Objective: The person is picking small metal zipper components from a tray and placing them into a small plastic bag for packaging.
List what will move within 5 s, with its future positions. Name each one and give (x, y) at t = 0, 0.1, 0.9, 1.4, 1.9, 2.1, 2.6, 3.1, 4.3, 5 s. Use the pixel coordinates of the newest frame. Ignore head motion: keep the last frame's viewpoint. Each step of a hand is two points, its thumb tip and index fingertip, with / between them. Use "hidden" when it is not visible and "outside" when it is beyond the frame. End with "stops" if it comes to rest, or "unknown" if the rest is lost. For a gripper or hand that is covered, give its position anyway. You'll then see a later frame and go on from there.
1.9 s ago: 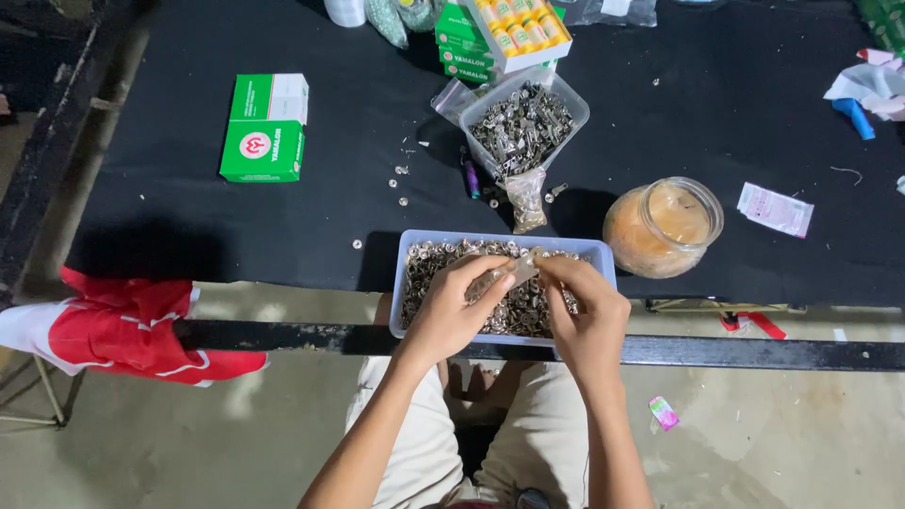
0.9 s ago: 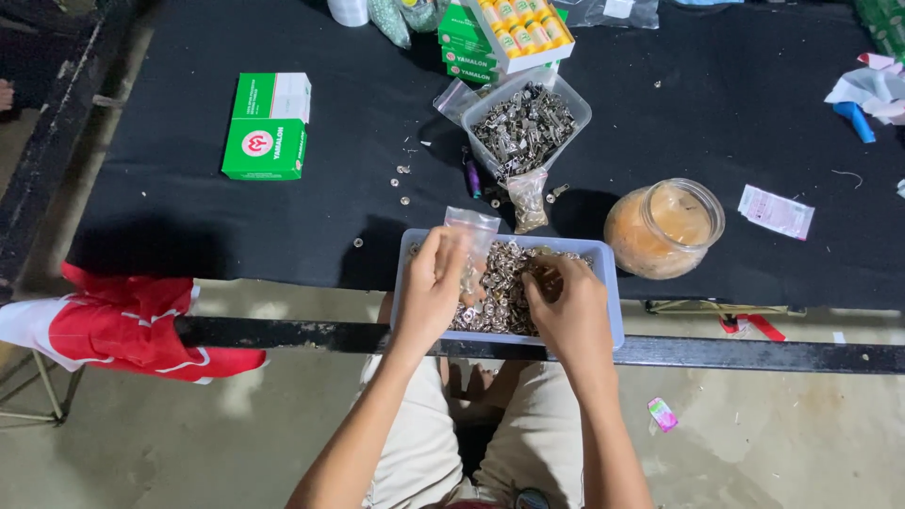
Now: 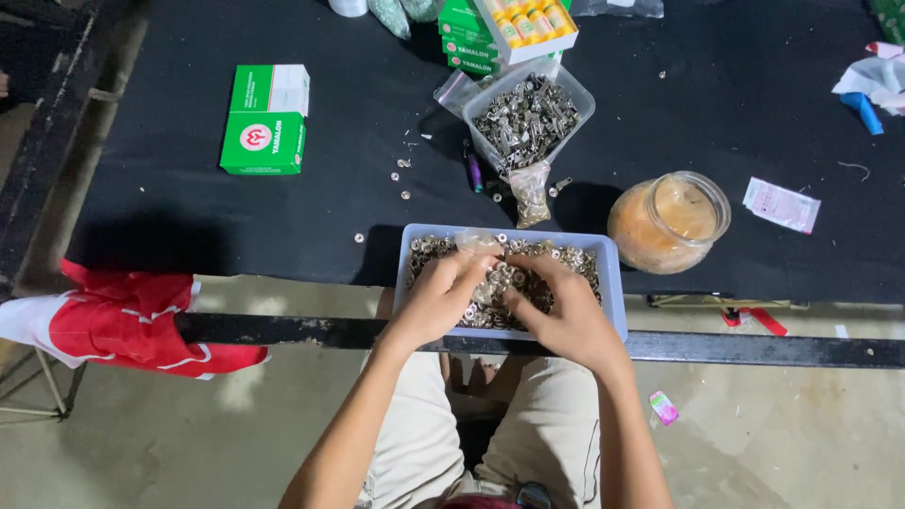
left hand: (490, 252)/(497, 267) (487, 255)/(497, 261) (492, 279)/(501, 250) (501, 277)/(507, 264) (502, 278)/(504, 271) (499, 276)/(504, 263) (493, 274)/(501, 264) (494, 278)/(501, 264) (501, 282)/(496, 252) (499, 274)/(500, 248)
right hand: (506, 295)/(508, 255) (503, 305)/(502, 258) (506, 305)/(506, 269) (518, 295)/(505, 271) (514, 295)/(503, 273) (510, 293)/(500, 278) (516, 289)/(509, 274) (516, 291)/(512, 272) (518, 281)/(516, 273) (528, 275)/(522, 251)

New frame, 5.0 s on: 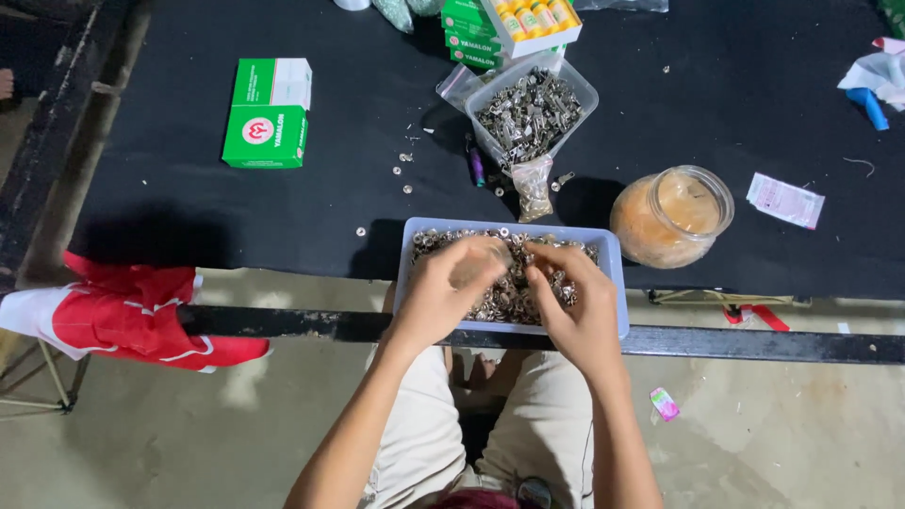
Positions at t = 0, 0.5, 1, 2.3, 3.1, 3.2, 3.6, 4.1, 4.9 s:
small clear plastic zip bag: (478, 264) (478, 260) (492, 274) (476, 256) (479, 261) (480, 261) (485, 263) (485, 263) (469, 243)
left hand: (501, 268)/(503, 242) (504, 268)/(489, 257) (515, 289)/(507, 273) (478, 238)/(466, 229) (485, 246)/(494, 243) (483, 246)/(494, 248) (502, 265)/(508, 244) (511, 265)/(510, 240) (468, 238)/(469, 232)
right hand: (531, 268)/(524, 245) (526, 261)/(520, 246) (522, 267)/(518, 266) (507, 281)/(509, 253) (504, 276)/(498, 264) (512, 263)/(507, 261) (535, 259)/(534, 255) (556, 277)/(537, 242) (536, 263)/(528, 248)

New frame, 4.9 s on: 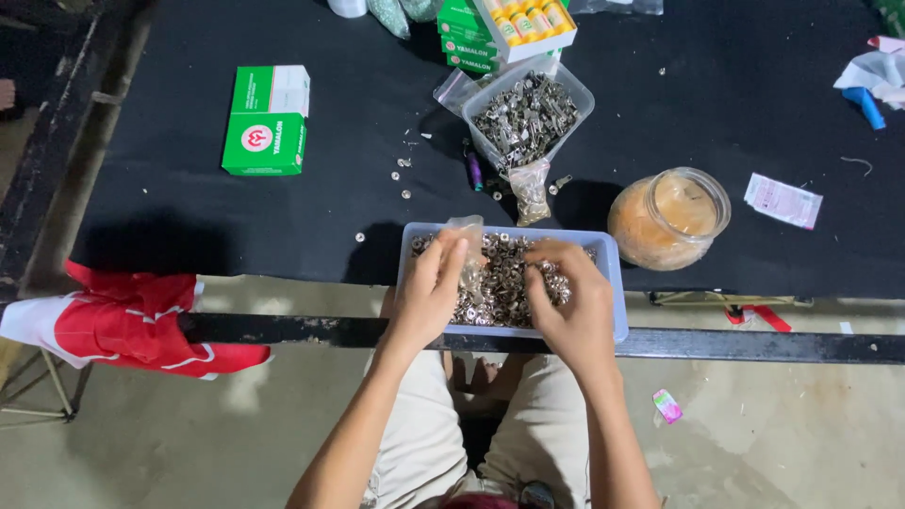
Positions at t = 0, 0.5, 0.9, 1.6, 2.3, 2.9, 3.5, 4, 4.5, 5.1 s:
small clear plastic zip bag: (467, 250) (463, 255) (467, 255) (474, 263) (465, 267) (475, 274) (460, 259) (471, 270) (472, 270) (450, 258)
left hand: (465, 245)/(466, 239) (457, 242)/(451, 237) (465, 240)/(458, 233) (466, 252)/(474, 243) (499, 282)/(496, 274) (497, 287)/(495, 257) (488, 252)/(470, 244) (496, 285)/(500, 263) (498, 287)/(502, 264) (479, 254)/(467, 246)
right hand: (532, 270)/(525, 254) (499, 312)/(493, 294) (500, 294)/(503, 276) (507, 284)/(506, 268) (498, 290)/(490, 273) (520, 275)/(515, 264) (507, 290)/(509, 272) (505, 287)/(499, 271) (512, 285)/(510, 275) (506, 282)/(520, 256)

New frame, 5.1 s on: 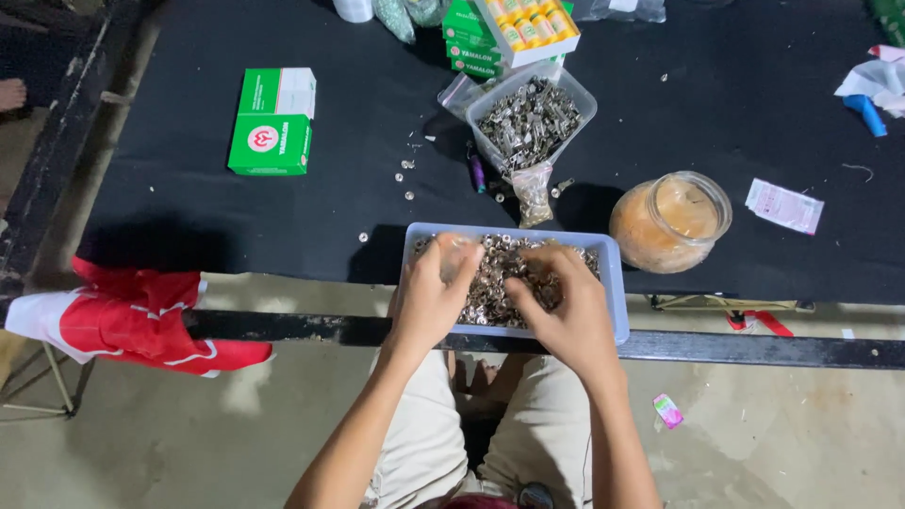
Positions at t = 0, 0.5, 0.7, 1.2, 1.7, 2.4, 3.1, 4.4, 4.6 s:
small clear plastic zip bag: (454, 256) (471, 247) (478, 233) (477, 228) (473, 219) (476, 239) (479, 252) (484, 259) (485, 259)
left hand: (482, 252)/(471, 244) (492, 238)/(488, 242) (502, 226)/(495, 232) (508, 239)/(501, 228) (499, 229)/(491, 224) (502, 248)/(497, 237) (496, 271)/(506, 242) (513, 295)/(515, 238) (512, 294)/(516, 240)
right hand: (509, 279)/(523, 254) (474, 312)/(501, 249) (489, 288)/(499, 245) (533, 281)/(519, 240) (494, 287)/(485, 269) (502, 288)/(504, 267) (515, 282)/(512, 267) (529, 271)/(530, 256) (529, 269)/(530, 255)

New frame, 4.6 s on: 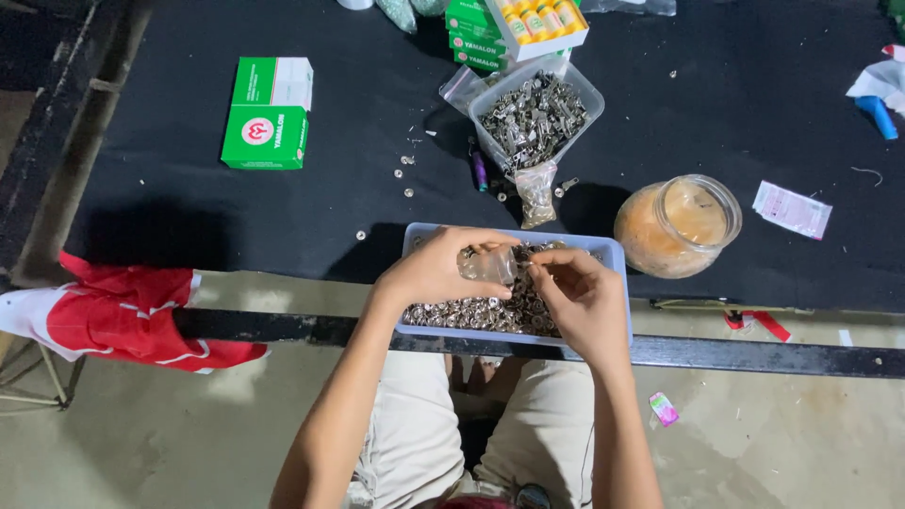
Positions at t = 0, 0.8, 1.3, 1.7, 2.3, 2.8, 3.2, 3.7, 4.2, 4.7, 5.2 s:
small clear plastic zip bag: (488, 264) (486, 262) (485, 261) (486, 262) (486, 263) (488, 266) (487, 267) (453, 234) (481, 217) (474, 203) (479, 222)
left hand: (515, 301)/(520, 244) (517, 297)/(522, 241) (516, 291)/(519, 237) (516, 296)/(519, 240) (517, 297)/(520, 242) (522, 303)/(523, 244) (521, 303)/(524, 242) (467, 206)/(480, 206) (495, 195)/(510, 193) (493, 190)/(511, 199) (490, 204)/(522, 222)
right hand: (532, 274)/(534, 260) (529, 271)/(530, 251) (552, 264)/(540, 243) (541, 271)/(539, 246) (532, 263)/(534, 244) (529, 276)/(524, 245) (529, 273)/(534, 241) (498, 286)/(497, 272) (431, 330)/(431, 303) (465, 281)/(458, 274) (541, 242)/(539, 231)

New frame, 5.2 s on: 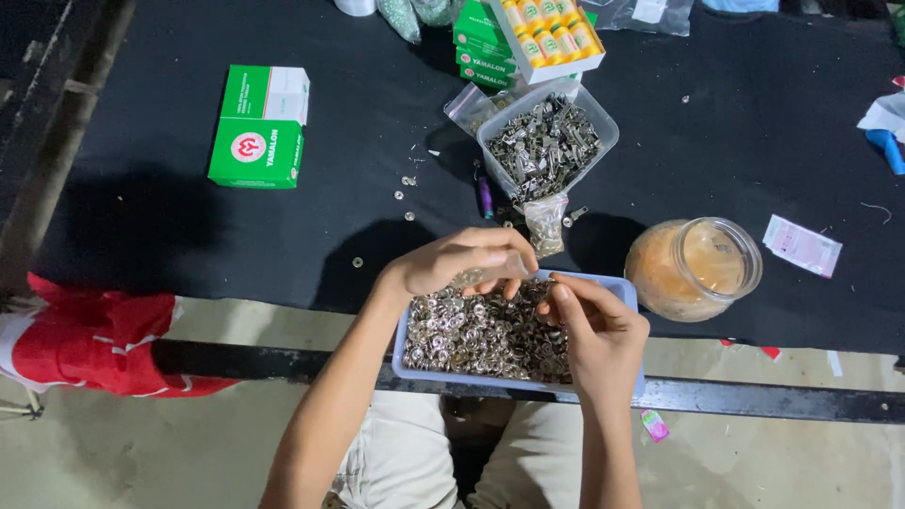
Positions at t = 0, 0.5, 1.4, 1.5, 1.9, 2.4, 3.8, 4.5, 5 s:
small clear plastic zip bag: (491, 271) (497, 296) (472, 252) (472, 252) (470, 257) (485, 281) (490, 304) (488, 282) (491, 309)
left hand: (504, 255)/(536, 271) (515, 327)/(523, 282) (468, 224)/(505, 226) (468, 224)/(503, 226) (474, 234)/(505, 242) (509, 282)/(526, 275) (520, 330)/(519, 295) (505, 281)/(517, 277) (526, 345)/(526, 287)
right hand: (554, 291)/(553, 279) (540, 293)/(539, 283) (456, 354)/(444, 329) (451, 347)/(438, 328) (464, 334)/(452, 323) (527, 312)/(533, 292) (531, 313)/(531, 285) (510, 324)/(511, 315) (544, 308)/(549, 298)

